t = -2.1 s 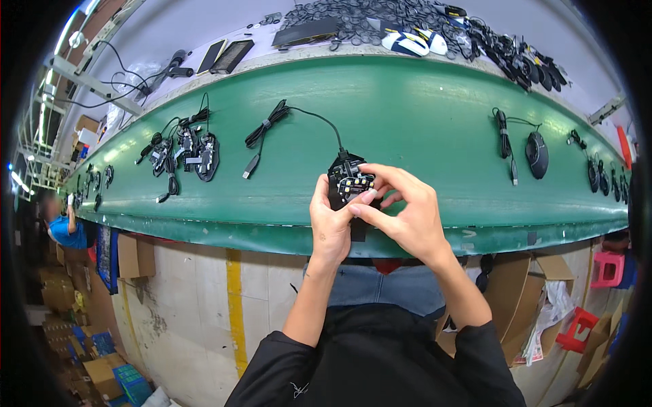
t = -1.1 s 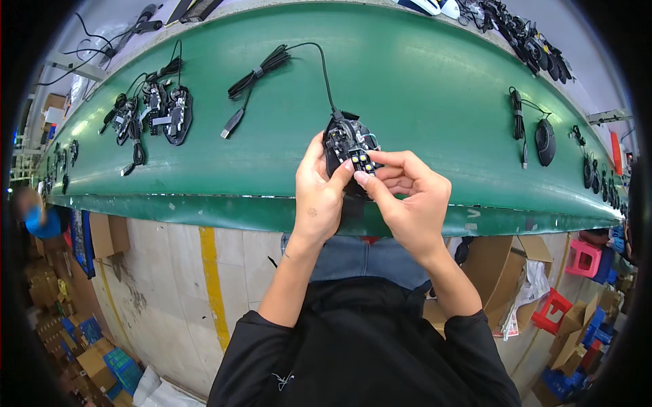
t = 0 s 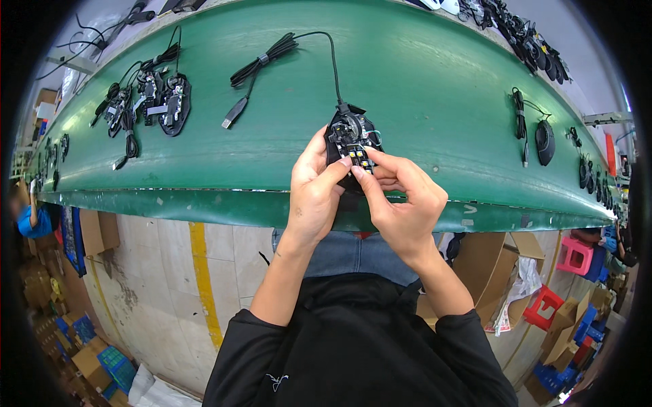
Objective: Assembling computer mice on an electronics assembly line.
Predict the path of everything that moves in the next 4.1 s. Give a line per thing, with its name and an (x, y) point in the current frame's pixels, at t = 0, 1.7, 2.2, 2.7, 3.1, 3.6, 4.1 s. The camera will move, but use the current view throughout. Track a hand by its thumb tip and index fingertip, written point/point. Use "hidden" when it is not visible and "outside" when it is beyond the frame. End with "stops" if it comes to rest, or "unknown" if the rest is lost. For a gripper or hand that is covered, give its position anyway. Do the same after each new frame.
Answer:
wired mouse base with circuit board: (351, 146) (213, 164) (251, 170) (290, 163) (300, 171) (316, 176) (312, 186)
black mouse top shell: hidden hidden hidden (481, 281) (414, 132) (315, 179) (314, 183)
left hand: (349, 158)/(349, 121) (217, 137)/(218, 98) (260, 151)/(235, 120) (284, 149)/(284, 114) (315, 160)/(301, 118) (266, 143)/(318, 111) (292, 171)/(309, 126)
right hand: (364, 169)/(372, 148) (435, 248)/(438, 248) (432, 233)/(437, 228) (466, 273)/(494, 244) (419, 154)/(415, 120) (325, 212)/(322, 156) (311, 222)/(343, 144)

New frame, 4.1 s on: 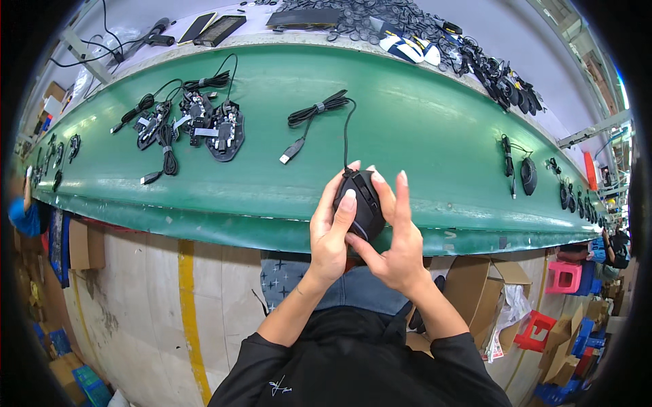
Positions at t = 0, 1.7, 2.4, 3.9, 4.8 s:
wired mouse base with circuit board: (360, 206) (357, 228) (349, 236) (319, 240) (322, 222)
black mouse top shell: (362, 203) (359, 226) (349, 234) (323, 235) (327, 214)
left hand: (351, 192)/(355, 163) (329, 213)/(348, 183) (321, 213)/(340, 182) (266, 232)/(289, 209) (294, 221)/(293, 184)
right hand: (354, 235)/(385, 176) (342, 249)/(344, 207) (339, 259)/(347, 207) (342, 267)/(359, 215) (342, 245)/(358, 191)

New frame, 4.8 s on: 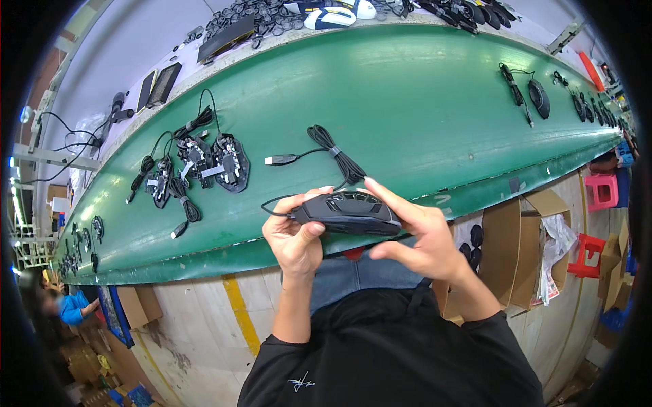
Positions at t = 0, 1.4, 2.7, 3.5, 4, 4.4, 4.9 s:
wired mouse base with circuit board: (348, 220) (339, 211) (309, 205) (315, 211) (296, 250) (292, 254) (286, 266)
black mouse top shell: (350, 211) (339, 200) (308, 192) (318, 202) (300, 242) (297, 247) (291, 261)
left hand: (322, 228)/(309, 192) (337, 209)/(320, 190) (313, 209)/(285, 177) (320, 218)/(302, 179) (273, 235)/(287, 190) (279, 245)/(287, 196) (261, 270)/(277, 236)
right hand: (375, 235)/(373, 178) (365, 199)/(374, 192) (335, 208)/(339, 171) (348, 214)/(348, 186) (347, 251)/(353, 197) (341, 264)/(342, 212) (336, 271)/(334, 223)

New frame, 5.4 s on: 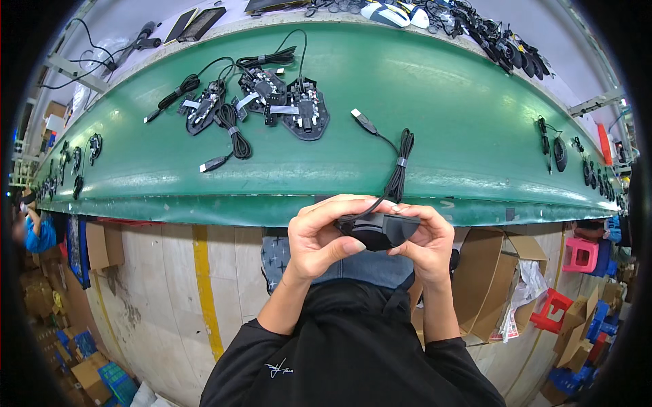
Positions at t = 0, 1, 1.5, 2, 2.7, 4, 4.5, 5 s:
wired mouse base with circuit board: (379, 231) (391, 173) (487, 139) stops
black mouse top shell: (382, 228) (392, 169) (487, 136) stops
wired mouse base with circuit board: (305, 109) (305, 109) (305, 109) (298, 106) (176, 116) (287, 164) (291, 169) (288, 172)
wired mouse base with circuit board: (263, 90) (263, 90) (263, 90) (263, 90) (159, 130) (157, 113) stops
wired mouse base with circuit board: (205, 107) (205, 107) (205, 107) (206, 100) (107, 138) stops
left hand: (362, 247)/(370, 199) (347, 152)/(372, 142) (233, 176)/(240, 167) (219, 115)/(221, 90) (140, 130)/(134, 118) (284, 146)/(293, 120) (302, 168)/(286, 123) (290, 169)/(278, 123)
right hand: (388, 250)/(400, 211) (423, 199)/(436, 159) (511, 137)/(504, 136) (292, 115)/(293, 70) (180, 133)/(170, 104) (305, 160)/(313, 144) (325, 154)/(323, 148) (305, 179)/(312, 159)

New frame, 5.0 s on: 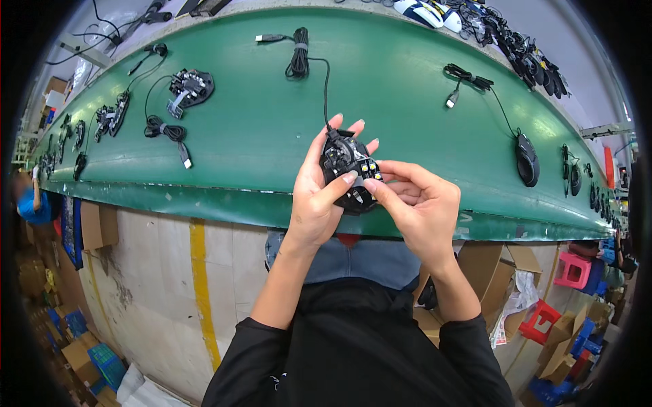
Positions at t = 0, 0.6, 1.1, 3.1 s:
wired mouse base with circuit board: (349, 172) (347, 173) (343, 171) (308, 197)
left hand: (358, 171)/(341, 118) (356, 174)/(343, 118) (340, 182)/(338, 117) (345, 194)/(369, 124)
right hand: (373, 183)/(379, 163) (363, 187)/(372, 174) (356, 190)/(364, 176) unknown

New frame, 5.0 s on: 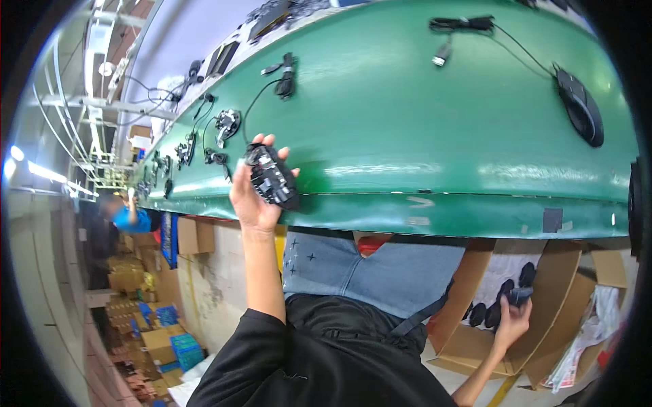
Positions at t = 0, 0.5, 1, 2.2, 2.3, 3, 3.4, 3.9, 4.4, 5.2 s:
wired mouse base with circuit board: (272, 176) (287, 175) (288, 173) (268, 203) (268, 203) (263, 193) (267, 182) (256, 192) (265, 187) (268, 189)
black mouse top shell: (520, 296) (377, 127) (279, 172) (270, 198) (270, 198) (266, 189) (268, 177) (259, 183) (267, 177) (269, 180)
left hand: (243, 164)/(260, 135) (270, 162)/(283, 135) (264, 154)/(287, 125) (262, 193)/(261, 170) (252, 192)/(259, 170) (238, 179)/(246, 164) (240, 188)/(250, 146) (240, 196)/(248, 163) (250, 185)/(251, 165) (270, 188)/(264, 165)
right hand: (498, 301)/(520, 293) (400, 145)/(359, 120) (284, 190)/(272, 146) (273, 218)/(295, 149) (273, 221)/(298, 154) (268, 222)/(283, 167) (289, 174)/(296, 162) (261, 214)/(265, 165) (274, 192)/(279, 161) (282, 190)/(282, 180)

